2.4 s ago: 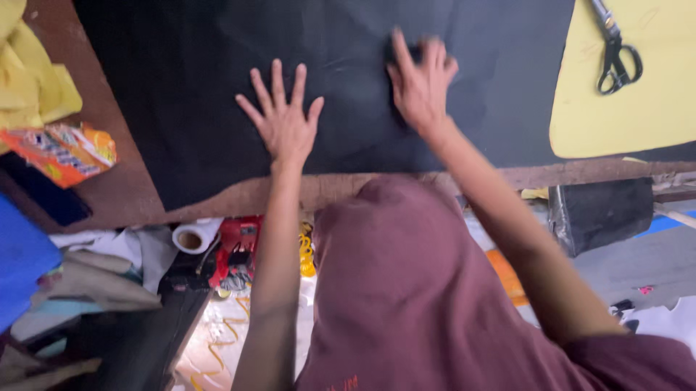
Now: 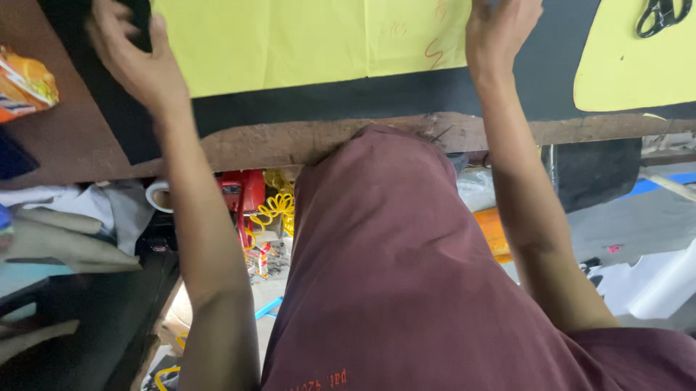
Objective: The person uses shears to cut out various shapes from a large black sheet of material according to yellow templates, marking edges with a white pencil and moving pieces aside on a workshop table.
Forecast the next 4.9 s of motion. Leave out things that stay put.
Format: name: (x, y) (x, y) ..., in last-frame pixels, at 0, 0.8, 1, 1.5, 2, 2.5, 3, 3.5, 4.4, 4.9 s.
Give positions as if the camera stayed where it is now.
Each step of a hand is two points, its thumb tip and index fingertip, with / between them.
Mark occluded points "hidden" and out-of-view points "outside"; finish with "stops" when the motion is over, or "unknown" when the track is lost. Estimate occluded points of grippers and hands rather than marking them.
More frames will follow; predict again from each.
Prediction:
long yellow paper template marked S: (313, 38) (304, 60) (303, 62) (311, 69) (312, 74) (306, 76) (304, 80) (294, 78) (284, 83) (291, 83)
left hand: (173, 28)/outside (182, 57)/(144, 21) (176, 56)/(142, 25) (283, 88)/(250, 49) (258, 80)/(219, 49) (183, 98)/(147, 85) (161, 93)/(144, 98) (157, 106)/(127, 97) (231, 99)/(167, 80) (238, 94)/(175, 76)
right hand: outside (442, 33)/outside (440, 36)/(457, 4) (440, 55)/(459, 42) (446, 43)/(461, 41) (440, 44)/(458, 32) (431, 54)/(445, 16) (424, 74)/(439, 20) (427, 75)/(443, 23) (432, 79)/(452, 24)

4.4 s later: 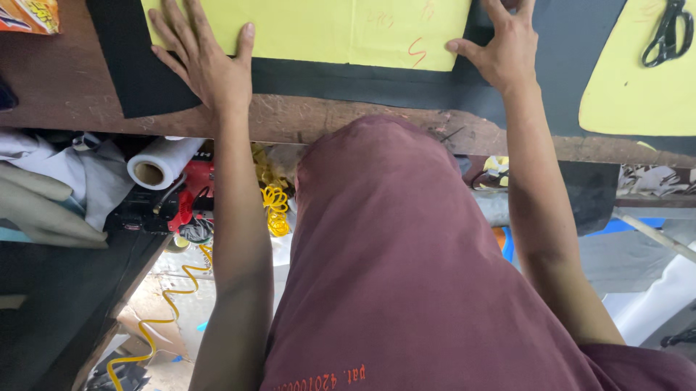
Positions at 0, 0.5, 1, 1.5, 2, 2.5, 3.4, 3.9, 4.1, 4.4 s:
long yellow paper template marked S: (310, 27) (317, 29) (335, 3) (342, 14) (339, 34) (345, 41) (345, 35) (347, 28) (350, 19) (354, 16)
left hand: (250, 34)/outside (259, 31)/outside (365, 60)/(337, 6) (373, 63)/(346, 6) (330, 64)/(286, 14) (256, 66)/(198, 33) (260, 65)/(203, 34) (333, 59)/(306, 13) (271, 49)/(231, 5) (271, 51)/(226, 9)
right hand: (455, 50)/outside (460, 55)/outside (460, 51)/outside (495, 51)/(521, 19) (464, 58)/(491, 37) (476, 61)/(498, 36) (479, 52)/(509, 42) (467, 66)/(495, 29) (468, 64)/(498, 26) (470, 65)/(495, 23)

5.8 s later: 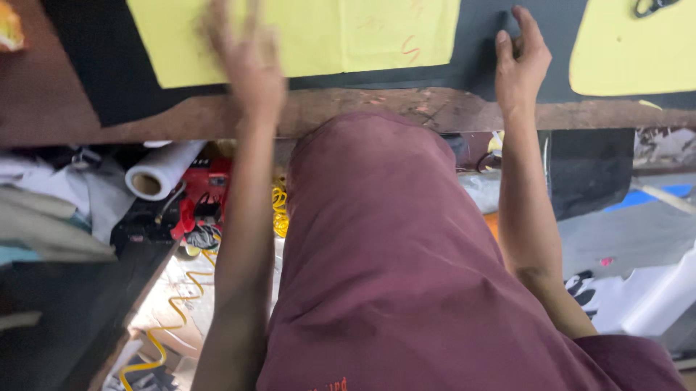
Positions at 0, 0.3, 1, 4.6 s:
black-handled shears: (655, 5) outside outside (432, 116)
left hand: (272, 33)/(255, 2) (421, 37)/outside (415, 53)/(421, 12) (380, 73)/(398, 26)
right hand: (502, 35)/(517, 7) (564, 43)/(582, 20) (622, 15)/outside (412, 171)/(408, 158)

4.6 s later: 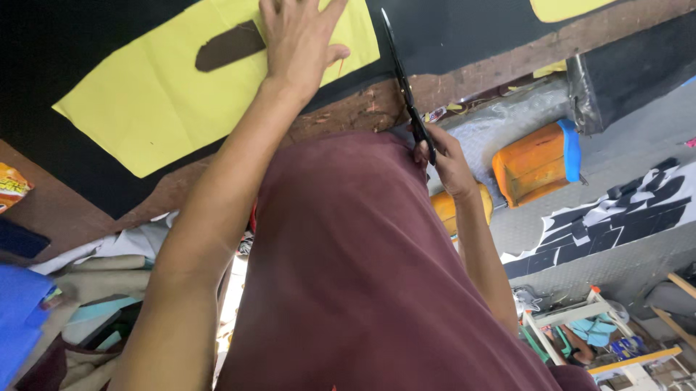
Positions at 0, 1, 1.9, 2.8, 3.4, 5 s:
black-handled shears: (408, 92) (395, 44) outside outside outside outside
left hand: (346, 49)/outside (345, 57)/outside (352, 24)/outside (360, 10)/outside (362, 4)/outside outside
right hand: (418, 143)/(411, 128) (406, 98)/(397, 83) outside outside outside outside

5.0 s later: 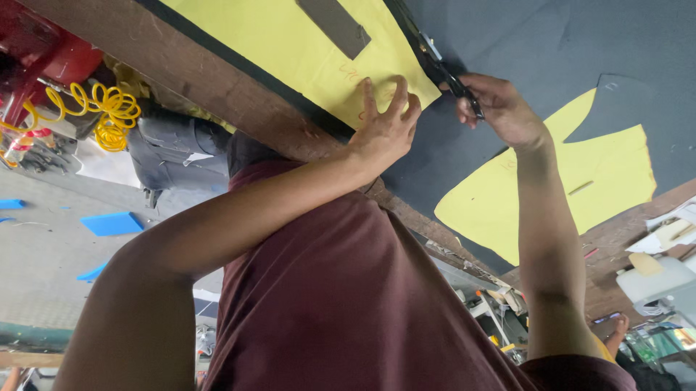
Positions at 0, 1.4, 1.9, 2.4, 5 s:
black-handled shears: (440, 63) (419, 31) (411, 17) outside (216, 53)
left hand: (390, 135)/(396, 118) outside outside unknown
right hand: (471, 108)/(445, 89) (450, 77)/(430, 56) (449, 64)/(416, 43) (415, 37)/(393, 17) (255, 104)/(247, 106)

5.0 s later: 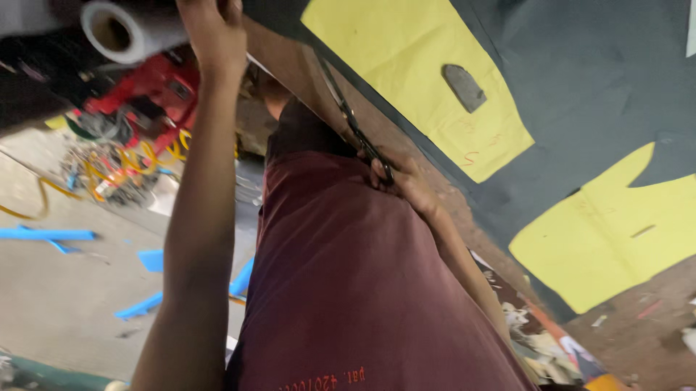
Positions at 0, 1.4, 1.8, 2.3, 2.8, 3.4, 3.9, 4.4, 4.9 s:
black-handled shears: (350, 117) (241, 74) (248, 61) (274, 41) (293, 29) (323, 60) (424, 187) (466, 176) (472, 198)
flat dark metal weight: (463, 88) (463, 88) (463, 88) (463, 88) (463, 88) (463, 88) (463, 88) (445, 124) (470, 74)
large black sheet of material: (576, 76) outside outside outside outside outside outside stops
left hand: (235, 5)/outside (257, 23)/(253, 29) (260, 24)/(255, 33) (263, 33)/(257, 41) (259, 30)/(253, 36) (170, 16)/(155, 12) (241, 35)/(226, 29) (360, 91)/(383, 55) (394, 38)/outside
right hand: (377, 160)/(364, 159) (208, 134)/(210, 116) (218, 114)/(222, 97) (241, 88)/(241, 72) (266, 72)/(256, 55) (295, 96)/(289, 88) (414, 186)/(417, 179) (443, 183)/(461, 185) (409, 152)/(428, 143)

